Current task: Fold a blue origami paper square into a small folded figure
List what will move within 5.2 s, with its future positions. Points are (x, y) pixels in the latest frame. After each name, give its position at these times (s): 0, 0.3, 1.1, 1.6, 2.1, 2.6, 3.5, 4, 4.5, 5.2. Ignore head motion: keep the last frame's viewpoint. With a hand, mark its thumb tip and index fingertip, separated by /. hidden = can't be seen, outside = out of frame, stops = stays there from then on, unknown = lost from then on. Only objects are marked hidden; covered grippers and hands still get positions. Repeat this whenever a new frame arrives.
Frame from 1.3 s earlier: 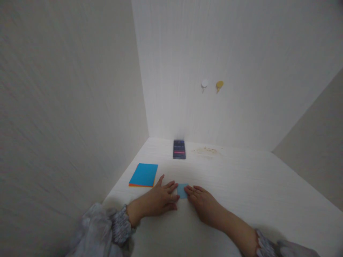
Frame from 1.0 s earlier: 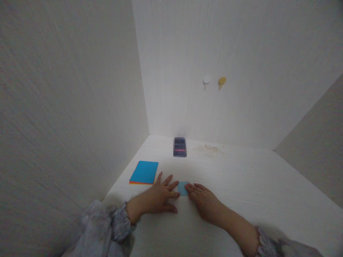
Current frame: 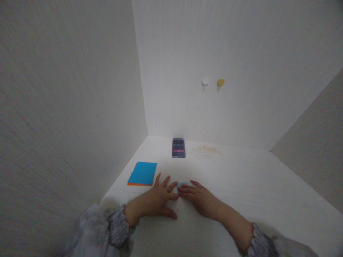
left hand: (176, 221)/(180, 199) (176, 222)/(181, 199) (175, 222)/(181, 198) (173, 220)/(181, 200) (175, 207)/(183, 189) (175, 209)/(183, 196) (184, 197)/(184, 196) (179, 189)/(180, 190) (173, 188)/(181, 182) (175, 204)/(181, 203)
right hand: (193, 202)/(178, 196) (201, 201)/(186, 196) (191, 209)/(182, 195) (194, 207)/(185, 194) (193, 209)/(184, 195) (194, 206)/(185, 195) (191, 196)/(187, 196) (191, 190)/(185, 184) (187, 197)/(185, 199) (191, 201)/(188, 201)

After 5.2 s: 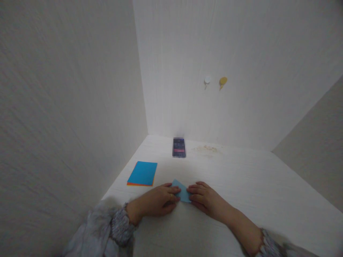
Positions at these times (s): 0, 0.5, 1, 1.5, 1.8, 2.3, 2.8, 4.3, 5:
left hand: (175, 206)/(181, 205) (176, 203)/(178, 205) (177, 202)/(186, 196) (178, 203)/(185, 199) stops
right hand: (192, 202)/(188, 202) (189, 191)/(192, 194) (189, 191)/(192, 193) (189, 190)/(192, 192) (189, 189)/(192, 191) (189, 188)/(192, 191) (189, 187)/(192, 189) (194, 190)/(194, 192) (193, 190)/(194, 191)

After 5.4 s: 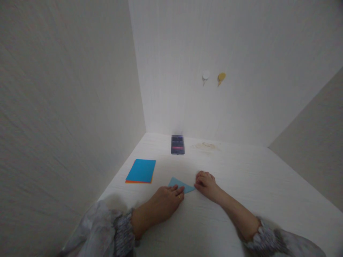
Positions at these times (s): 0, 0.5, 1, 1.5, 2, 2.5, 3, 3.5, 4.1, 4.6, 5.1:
left hand: (179, 202)/(184, 196) (180, 202)/(185, 196) (180, 202)/(186, 195) (181, 201)/(187, 194) (180, 202)/(189, 193) (180, 202)/(188, 194) (179, 203)/(187, 195) (181, 202)/(188, 194) (178, 200)/(185, 197) (176, 202)/(180, 203) (182, 201)/(187, 194)
right hand: (196, 184)/(198, 187) (192, 196)/(184, 190) (192, 199)/(185, 193) (193, 201)/(185, 193) (194, 200)/(185, 193) (194, 199)/(187, 193) (202, 196)/(194, 191) (193, 204)/(186, 191) (195, 199)/(187, 192) (195, 199)/(187, 192) (190, 196)/(187, 194)

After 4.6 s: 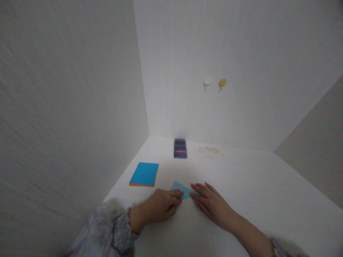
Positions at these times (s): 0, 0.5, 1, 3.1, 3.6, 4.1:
left hand: (178, 205)/(183, 207) (185, 205)/(189, 198) (185, 197)/(189, 195) (181, 201)/(186, 199) (180, 204)/(185, 201) (178, 207)/(182, 205)
right hand: (197, 203)/(189, 196) (193, 200)/(189, 198) (192, 196)/(184, 193) (196, 208)/(193, 207) (192, 199)/(189, 200) (190, 193)/(190, 192)

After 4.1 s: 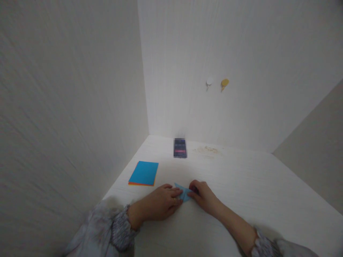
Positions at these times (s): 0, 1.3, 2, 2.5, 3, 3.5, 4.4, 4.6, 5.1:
left hand: (179, 208)/(182, 205) (181, 210)/(185, 207) (180, 217)/(186, 208) (181, 217)/(186, 207) (183, 216)/(192, 201) stops
right hand: (190, 193)/(190, 192) (189, 191)/(190, 191) (193, 191)/(191, 192) (197, 192)/(194, 191) (197, 191)/(194, 191) (198, 191)/(194, 191) (201, 202)/(191, 193) stops

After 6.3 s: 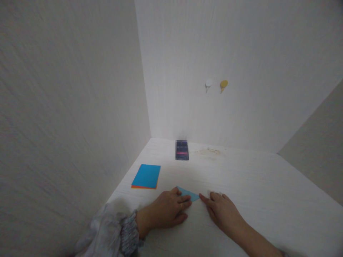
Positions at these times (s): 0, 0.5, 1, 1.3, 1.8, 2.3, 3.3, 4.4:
left hand: (187, 218)/(194, 203) (187, 217)/(195, 203) (187, 218)/(193, 204) (187, 218)/(193, 204) (187, 218)/(194, 203) (187, 219)/(193, 204) (182, 218)/(189, 208) (183, 214)/(189, 210)
right hand: (210, 204)/(199, 195) (205, 207)/(194, 201) (212, 205)/(200, 197) (211, 207)/(197, 195) (209, 206)/(196, 196) (211, 206)/(199, 193) (210, 203)/(200, 195) (207, 201)/(200, 197)

